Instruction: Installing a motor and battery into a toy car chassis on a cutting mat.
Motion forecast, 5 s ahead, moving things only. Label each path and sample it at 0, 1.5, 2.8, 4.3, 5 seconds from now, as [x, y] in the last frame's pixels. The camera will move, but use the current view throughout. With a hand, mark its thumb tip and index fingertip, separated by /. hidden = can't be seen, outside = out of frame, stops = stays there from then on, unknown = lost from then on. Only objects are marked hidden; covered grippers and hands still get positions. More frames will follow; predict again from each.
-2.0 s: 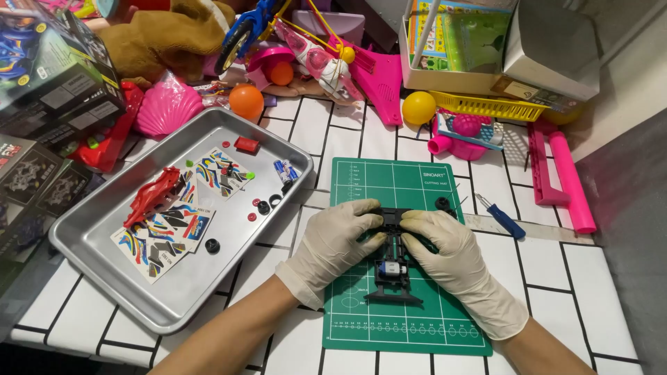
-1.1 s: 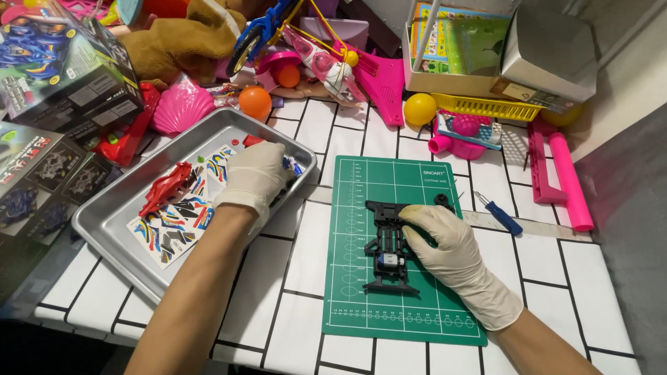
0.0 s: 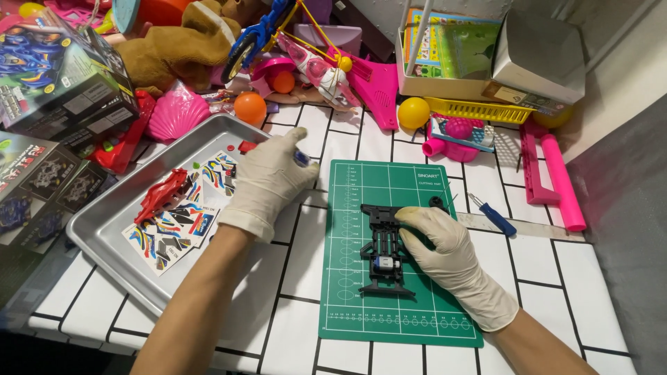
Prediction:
blue and white AA battery: [300, 157] [390, 223] [389, 239] stops
left hand: [314, 164]/[304, 132] [389, 202]/[396, 225] [376, 226]/[382, 202] [383, 272]/[386, 247] [384, 269]/[388, 249]
right hand: [397, 226]/[395, 218] [391, 234]/[392, 218] [393, 249]/[390, 240] [394, 246]/[395, 246] [394, 248]/[396, 249]

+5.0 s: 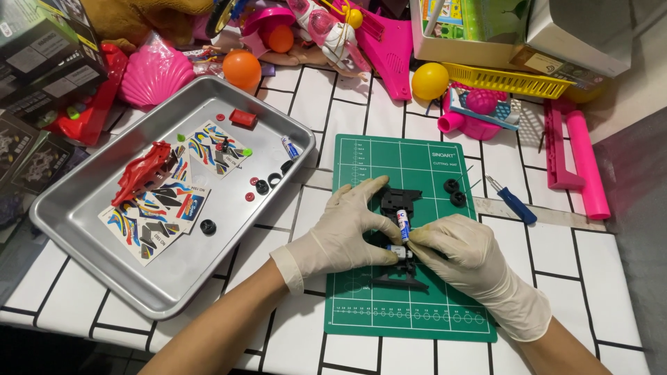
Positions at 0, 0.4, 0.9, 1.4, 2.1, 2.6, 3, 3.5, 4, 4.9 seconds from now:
blue and white AA battery: [290, 147] [290, 147] [290, 147] [290, 147] hidden hidden hidden hidden hidden [402, 232]
left hand: [397, 262]/[401, 240] [396, 264]/[397, 233] [399, 265]/[399, 215] [402, 264]/[403, 194] [324, 137]/[326, 121] [292, 140]/[287, 139] [293, 143]/[289, 123] [325, 133]/[321, 121] [415, 213]/[412, 204] [398, 253]/[410, 213]
right hand: [409, 238]/[412, 241] [410, 236]/[410, 240] [415, 232]/[408, 237] [425, 226]/[404, 224] [427, 218]/[409, 211] [425, 219]/[410, 214] [425, 221]/[412, 217] [424, 220]/[413, 215] [412, 223]/[415, 202] [402, 234]/[403, 228]

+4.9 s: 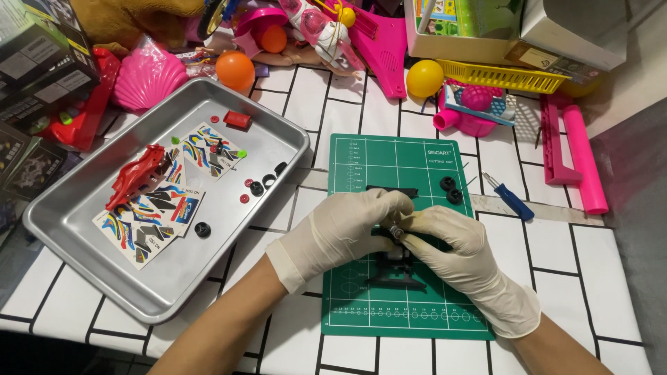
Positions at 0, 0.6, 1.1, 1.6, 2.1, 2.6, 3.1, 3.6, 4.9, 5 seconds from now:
black toy car chassis: [395, 246] [392, 238] [392, 239] [393, 240] [394, 238] [394, 236] [394, 233] [395, 226] [389, 233] [389, 233]
blue and white AA battery: [396, 231] [385, 226] [385, 227] [386, 226] [387, 223] [388, 222] [389, 219] [392, 213] [384, 221] [384, 221]
left hand: [393, 252]/[405, 212] [386, 231]/[389, 179] [387, 236]/[386, 185] [386, 237]/[384, 187] [387, 243]/[383, 187] [380, 251]/[379, 213] [371, 251]/[387, 236] [376, 252]/[395, 232] [378, 258]/[381, 225] [379, 257]/[381, 225]
right hand: [397, 233]/[398, 228] [388, 237]/[391, 231] [387, 233]/[391, 237] [387, 234]/[391, 240] [394, 231]/[394, 234] [396, 229]/[397, 232] [397, 228]/[398, 232] [400, 222]/[401, 226] [392, 230]/[389, 234] [390, 231]/[388, 233]

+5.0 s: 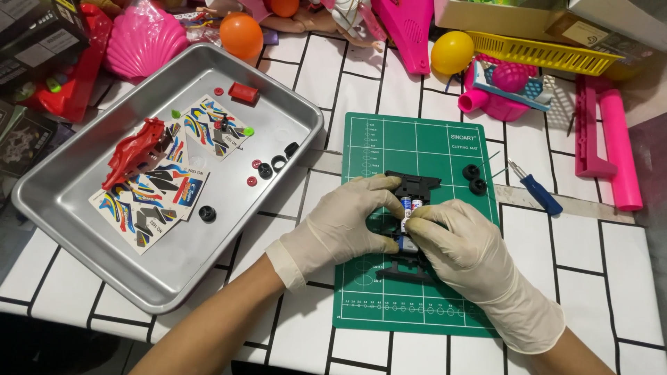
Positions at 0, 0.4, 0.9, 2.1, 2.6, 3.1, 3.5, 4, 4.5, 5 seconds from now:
black toy car chassis: [411, 228] [410, 228] [409, 222] [415, 217] [420, 227] [425, 242] stops
blue and white AA battery: [417, 211] [417, 211] [417, 211] [424, 211] [429, 220] [435, 236] [438, 232] stops
blue and white AA battery: [405, 215] [405, 218] [402, 207] [409, 208] [415, 218] [421, 233] [422, 228] stops
left hand: [396, 251]/[399, 216] [396, 250]/[404, 206] [409, 216]/[393, 154] [423, 217]/[400, 160] [439, 235]/[423, 200] [442, 249]/[428, 222] [446, 247]/[434, 215] stops
right hand: [411, 225]/[409, 227] [411, 224]/[409, 229] [438, 211]/[433, 204] [426, 220]/[434, 200] [451, 205]/[459, 173] [456, 208]/[452, 197] [443, 214]/[450, 193] stops

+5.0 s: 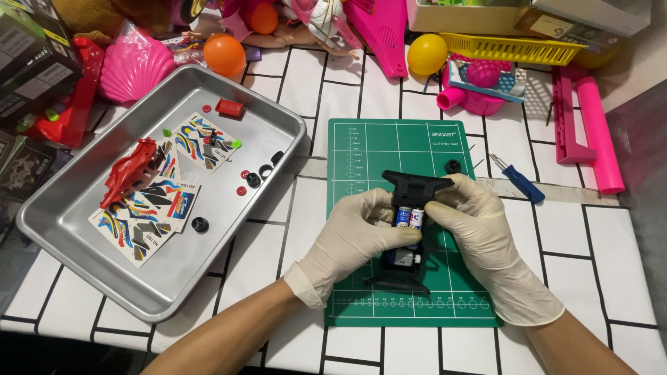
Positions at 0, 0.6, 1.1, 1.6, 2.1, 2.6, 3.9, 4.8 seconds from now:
left hand: [423, 236]/[411, 212] [421, 236]/[410, 211] [421, 236]/[410, 211] [422, 235]/[410, 212] [421, 237]/[410, 213] [423, 237]/[410, 215] [401, 234]/[383, 165] [400, 238]/[404, 203]
right hand: [424, 205]/[428, 187] [425, 204]/[428, 188] [426, 204]/[428, 187] [425, 205]/[429, 187] [427, 207]/[434, 192] [426, 208]/[434, 196] [425, 199]/[433, 192] [406, 240]/[408, 218]

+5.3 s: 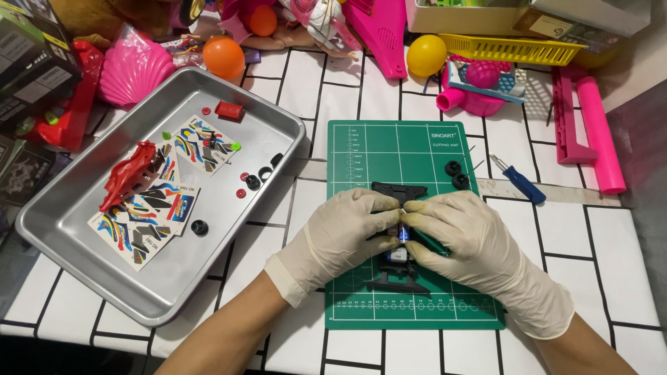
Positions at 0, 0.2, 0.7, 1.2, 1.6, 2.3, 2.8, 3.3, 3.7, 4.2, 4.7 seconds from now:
blue and white AA battery: [403, 229] [403, 229] [410, 228] hidden hidden [411, 222] [310, 129] hidden hidden hidden [281, 146]
blue and white AA battery: hidden hidden hidden hidden hidden [395, 222] [295, 137] hidden hidden hidden [270, 149]
left hand: [397, 242]/[406, 216] [398, 243]/[404, 214] [399, 244]/[399, 216] [402, 224]/[409, 189] [403, 216]/[403, 179] [409, 228]/[418, 186] [315, 142]/[309, 99] [277, 132]/[272, 112] [278, 135]/[276, 116] [279, 136]/[278, 127] [227, 121]/[236, 92]
right hand: [402, 237]/[405, 218] [402, 234]/[404, 216] [412, 226]/[408, 217] [419, 218]/[407, 220] [407, 224]/[408, 208] [416, 230]/[419, 211] [423, 218]/[419, 209] [432, 219]/[422, 219] [432, 220]/[419, 218] [436, 223]/[424, 222] [434, 226]/[424, 217]

